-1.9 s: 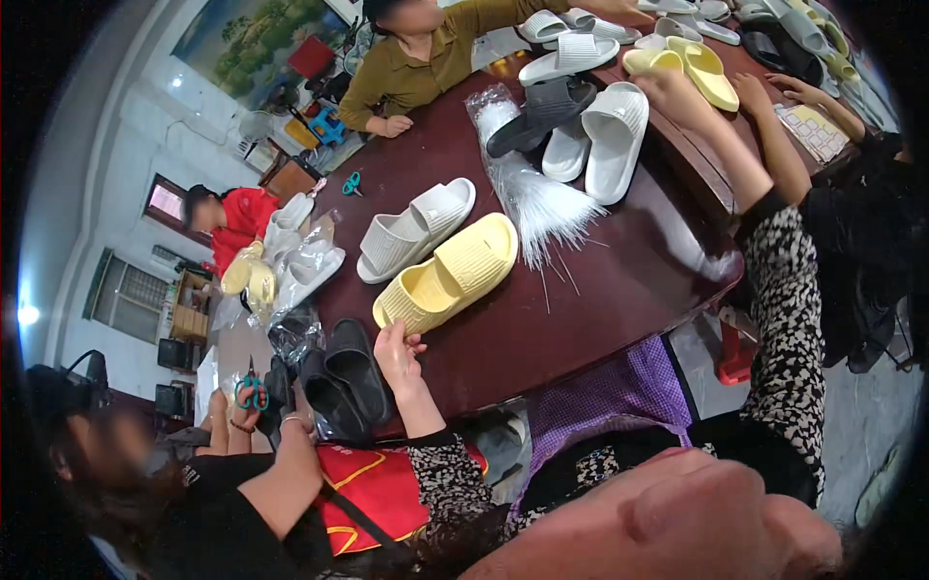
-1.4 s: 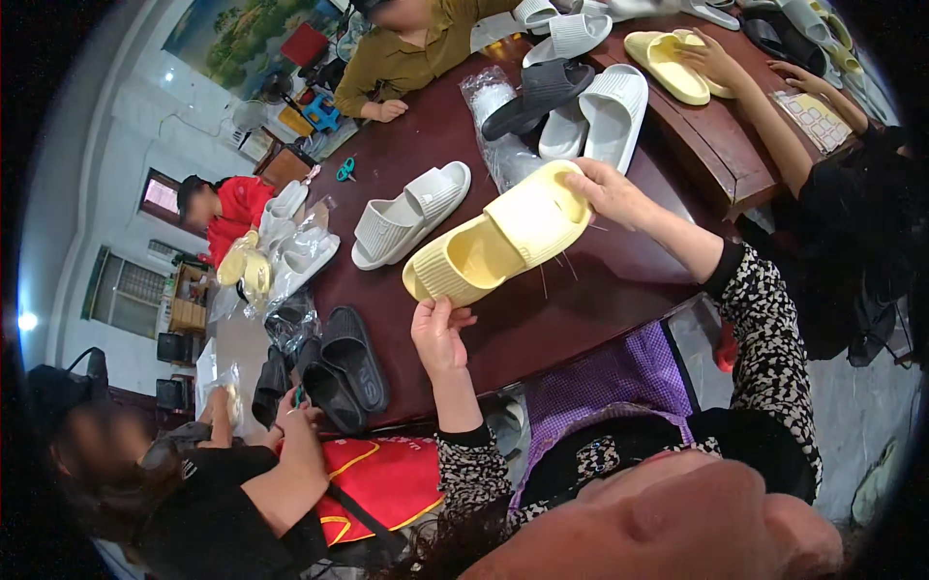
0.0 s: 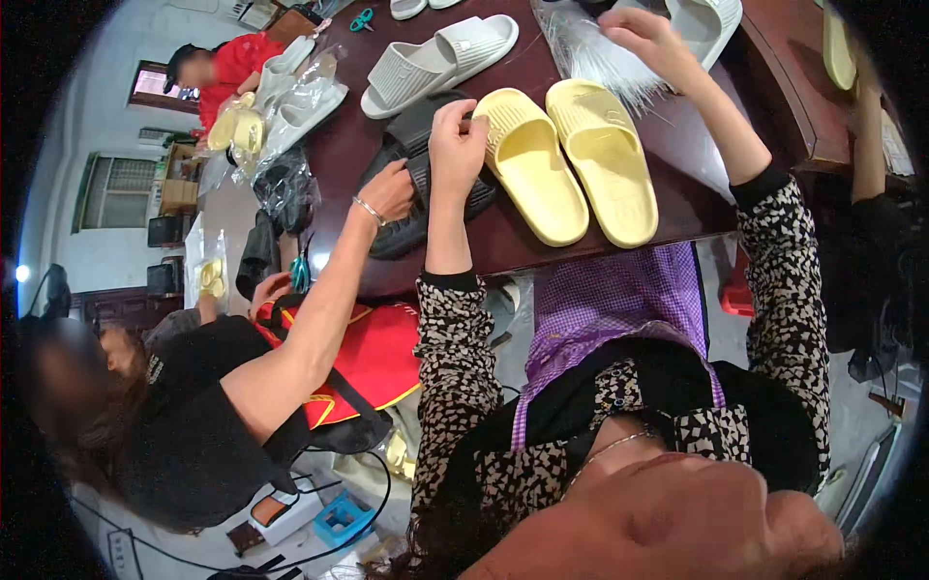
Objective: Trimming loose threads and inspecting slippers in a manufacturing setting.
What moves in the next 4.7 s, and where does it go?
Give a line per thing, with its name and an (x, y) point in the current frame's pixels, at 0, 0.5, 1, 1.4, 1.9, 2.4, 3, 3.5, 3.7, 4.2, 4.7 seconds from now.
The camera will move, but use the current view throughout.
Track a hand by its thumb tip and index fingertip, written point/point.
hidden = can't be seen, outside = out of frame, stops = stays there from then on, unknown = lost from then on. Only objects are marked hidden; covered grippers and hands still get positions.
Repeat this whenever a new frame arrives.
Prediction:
yellow slipper: (531, 165) (495, 124) stops
thin clear plastic tie: hidden hidden hidden hidden (662, 65) (637, 70) (597, 153) (575, 184) (551, 164) (596, 135) (590, 190)
left hand: (487, 119)/(479, 106) (619, 141)/(620, 115) (594, 130)/(608, 116) (596, 127)/(606, 110) (654, 82)/(652, 64) (629, 75)/(629, 74) (588, 151)/(593, 147) (563, 179)/(569, 174) (533, 161)/(537, 155) (567, 111)/(577, 101) (591, 205)/(587, 195)
right hand: (611, 28)/(606, 25) (674, 51)/(672, 36) (673, 72)/(665, 64) (684, 67)/(677, 58) (684, 75)/(677, 66) (677, 67)/(660, 47) (614, 81)/(597, 49) (643, 64)/(633, 44) (627, 109)/(608, 90) (618, 123)/(604, 115) (687, 96)/(676, 98)

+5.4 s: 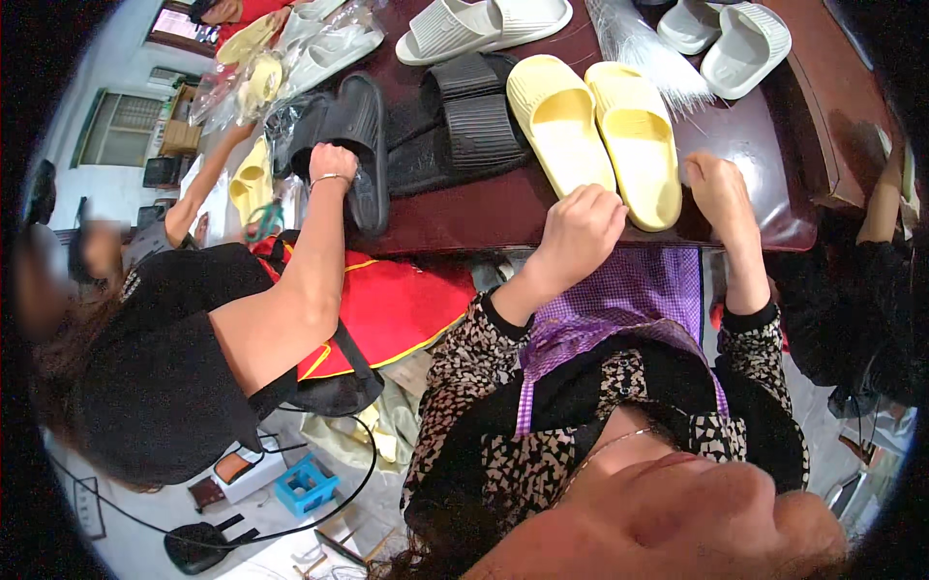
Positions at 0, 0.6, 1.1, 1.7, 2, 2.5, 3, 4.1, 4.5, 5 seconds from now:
thin clear plastic tie: (639, 196) (635, 119) (626, 88) (581, 78) (614, 19) (633, 55) (630, 65) (635, 76) (630, 74) hidden
left hand: (620, 209)/(613, 209) (608, 153)/(600, 155) (614, 144)/(608, 143) (624, 148)/(622, 143) (601, 117)/(603, 95) (625, 63)/(625, 61) (618, 58)/(620, 60) (622, 76)/(626, 74) (621, 76)/(626, 74) (571, 50)/(570, 40)
right hand: (692, 161)/(692, 155) (670, 87)/(669, 83) (632, 54)/(640, 51) (546, 49)/(547, 51) (620, 28)/(616, 32) (651, 52)/(645, 53) (644, 72)/(638, 73) (644, 82)/(640, 82) (637, 81)/(634, 79) (682, 159)/(678, 148)

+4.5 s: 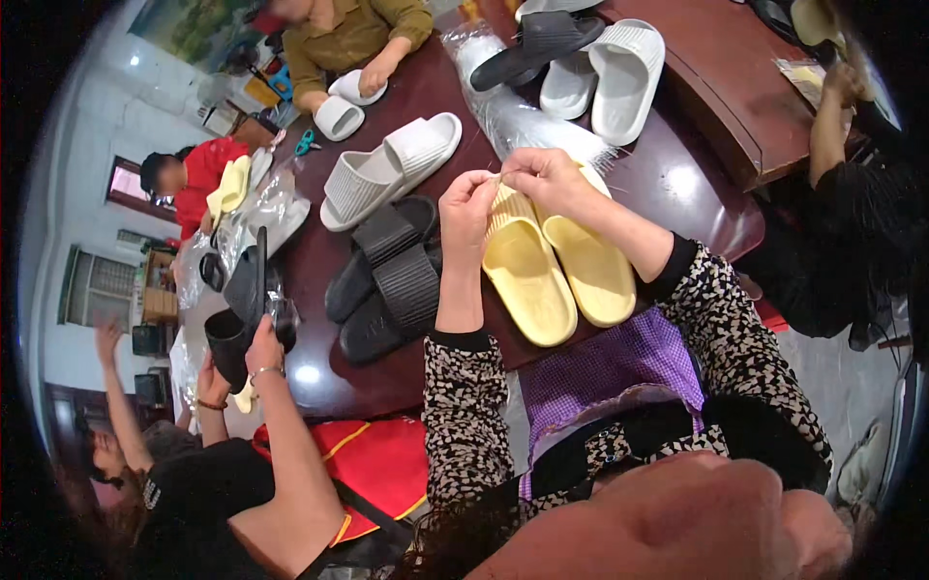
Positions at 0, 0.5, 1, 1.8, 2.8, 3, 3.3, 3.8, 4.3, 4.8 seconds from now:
yellow slipper: (591, 257) (591, 257) (594, 218) hidden (722, 27) stops
yellow slipper: (525, 261) (525, 261) (537, 256) hidden (667, 11) stops
thin clear plastic tie: hidden hidden hidden hidden hidden hidden hidden (564, 183) (533, 158) (534, 139)
left hand: (494, 181)/(497, 177) (453, 176)/(450, 168) (461, 176)/(457, 170) (480, 177)/(475, 170) (515, 200)/(512, 190) (513, 200)/(509, 190) (527, 196)/(524, 183) (544, 193)/(550, 186) (526, 164)/(529, 151) (552, 162)/(519, 120)
right hand: (509, 179)/(507, 178) (567, 226)/(561, 218) (558, 237)/(561, 227) unknown

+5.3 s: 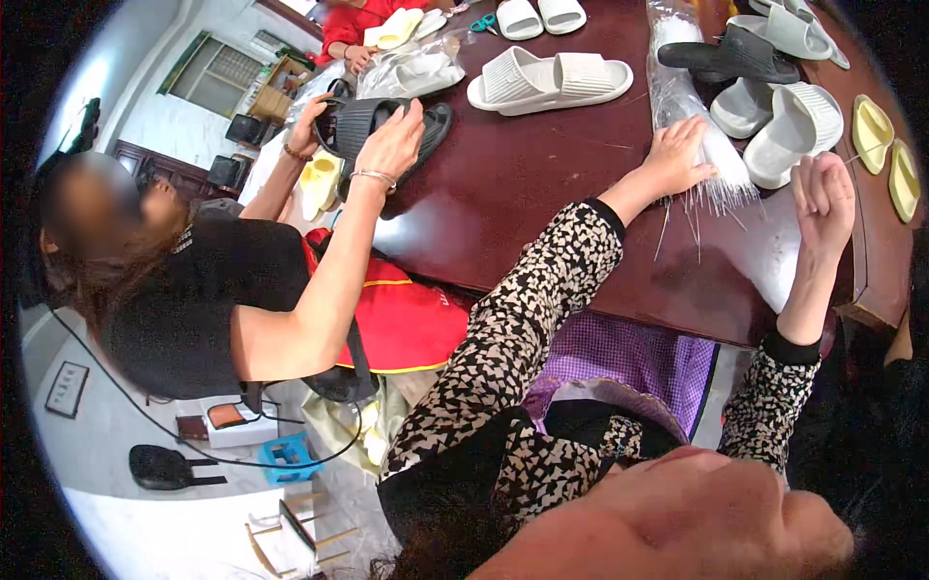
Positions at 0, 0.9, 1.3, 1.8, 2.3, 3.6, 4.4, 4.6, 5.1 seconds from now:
black slipper: (374, 130) (374, 130) (374, 130) (374, 130) (374, 130) (374, 130) (374, 130) (541, 237) (586, 224)
black slipper: (334, 116) (334, 116) (334, 116) (334, 116) (334, 116) (334, 116) (334, 116) (471, 225) (493, 219)
thin clear plastic tie: (801, 157) (763, 121) (729, 136) (726, 135) (722, 136) (682, 167) (641, 205) (620, 202) (655, 173)
left hand: (713, 175)/(701, 122) (613, 86)/(604, 76) (629, 116)/(610, 89) (573, 214)/(565, 186) (539, 250)/(540, 239) (534, 201)/(566, 196) (470, 221)/(432, 197) (476, 223)/(438, 199) (507, 223)/(464, 196)
right hand: (833, 170)/(816, 164) (790, 128)/(771, 119) (748, 135)/(729, 132) (743, 139)/(726, 132) (738, 138)/(721, 133) (702, 159)/(686, 168) (665, 209)/(657, 216) (651, 226)/(643, 232) (661, 216)/(652, 223)

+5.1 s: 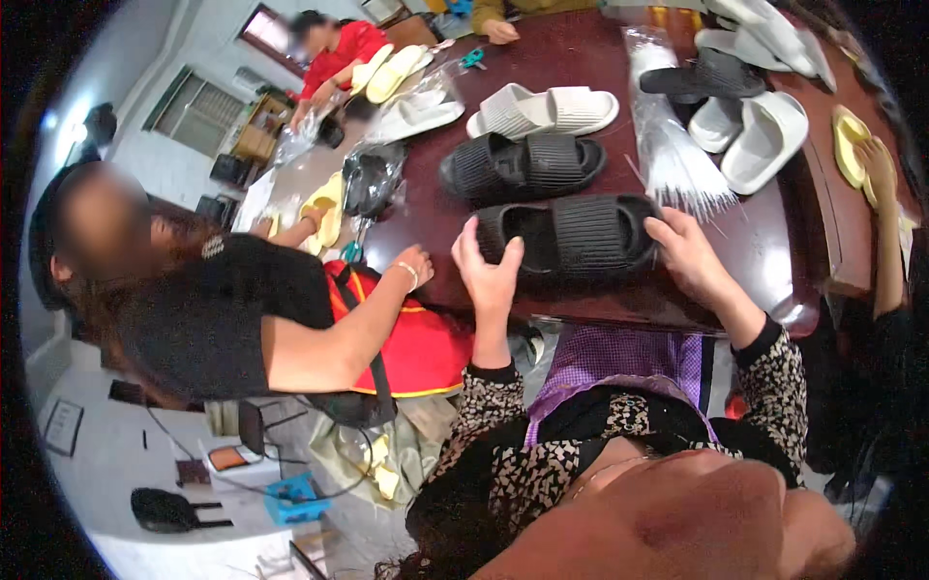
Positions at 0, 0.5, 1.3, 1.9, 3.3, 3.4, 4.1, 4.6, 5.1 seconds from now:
black slipper: (584, 236) (619, 224) (727, 219) (703, 218) stops
black slipper: (511, 238) (527, 212) (619, 217) (635, 236) stops
thin clear plastic tie: (639, 186) (675, 148) (724, 94) (693, 75) (710, 203) (708, 208) (690, 193) (679, 184) (656, 157)
left hand: (512, 241)/(472, 218) (551, 218)/(508, 187) (616, 199)/(630, 153) (678, 164)/(682, 145) (656, 276)/(651, 275) (658, 268)/(651, 267) (668, 245)/(661, 244) (666, 229)/(659, 227) (662, 215)/(661, 209)
right hand: (647, 223)/(640, 230) (706, 215)/(700, 220) (750, 141)/(747, 142) (708, 90)/(696, 103) (717, 223)/(721, 220) (715, 214)/(718, 212) (714, 143)/(720, 140) (699, 145)/(705, 134) (653, 120)/(652, 119)

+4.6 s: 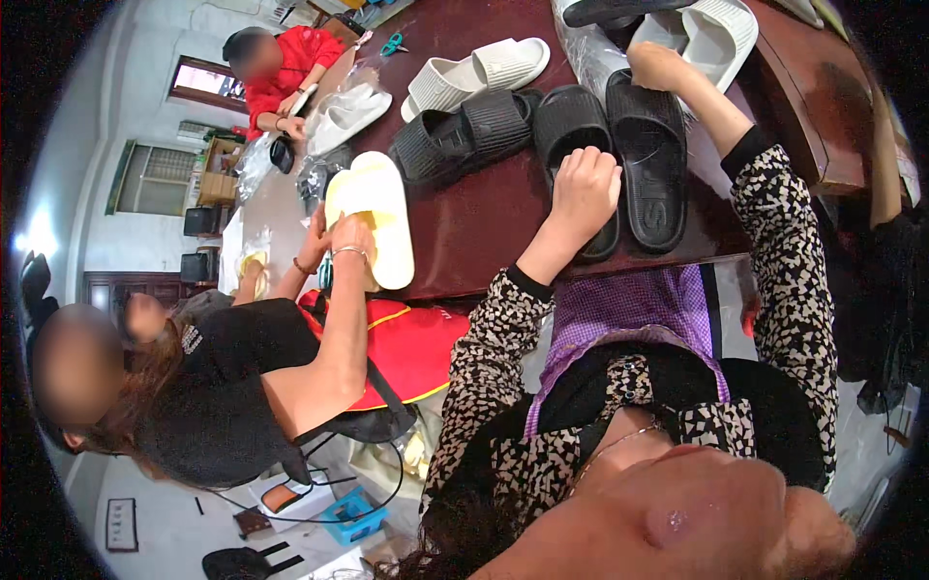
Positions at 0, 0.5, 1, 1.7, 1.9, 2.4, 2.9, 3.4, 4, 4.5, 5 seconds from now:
black slipper: (575, 152) (575, 152) (575, 152) (575, 152) (575, 152) (575, 152) (575, 152) (575, 152) (575, 152) (575, 152) (581, 181)
thin clear plastic tie: (621, 123) (589, 102) (556, 51) (588, 78) (586, 78) (583, 79) (580, 84) (581, 84) (581, 91) (583, 82) hidden
left hand: (617, 172)/(610, 172) (610, 159)/(607, 153) (596, 143)/(595, 132) (577, 82)/(579, 83) (574, 78)/(575, 80) (571, 80)/(576, 81) (565, 80)/(574, 85) (571, 83)/(577, 86) (576, 90)/(580, 92) (569, 86)/(573, 89) (542, 95)/(546, 95)
right hand: (634, 78)/(638, 66) (578, 66)/(577, 65) (568, 62)/(569, 61) (600, 66)/(598, 65) (602, 74)/(601, 71) (600, 80)/(595, 73) (601, 84)/(595, 79) (595, 83)/(593, 80) (595, 89)/(594, 86) (604, 74)/(600, 69) (619, 183)/(605, 154)

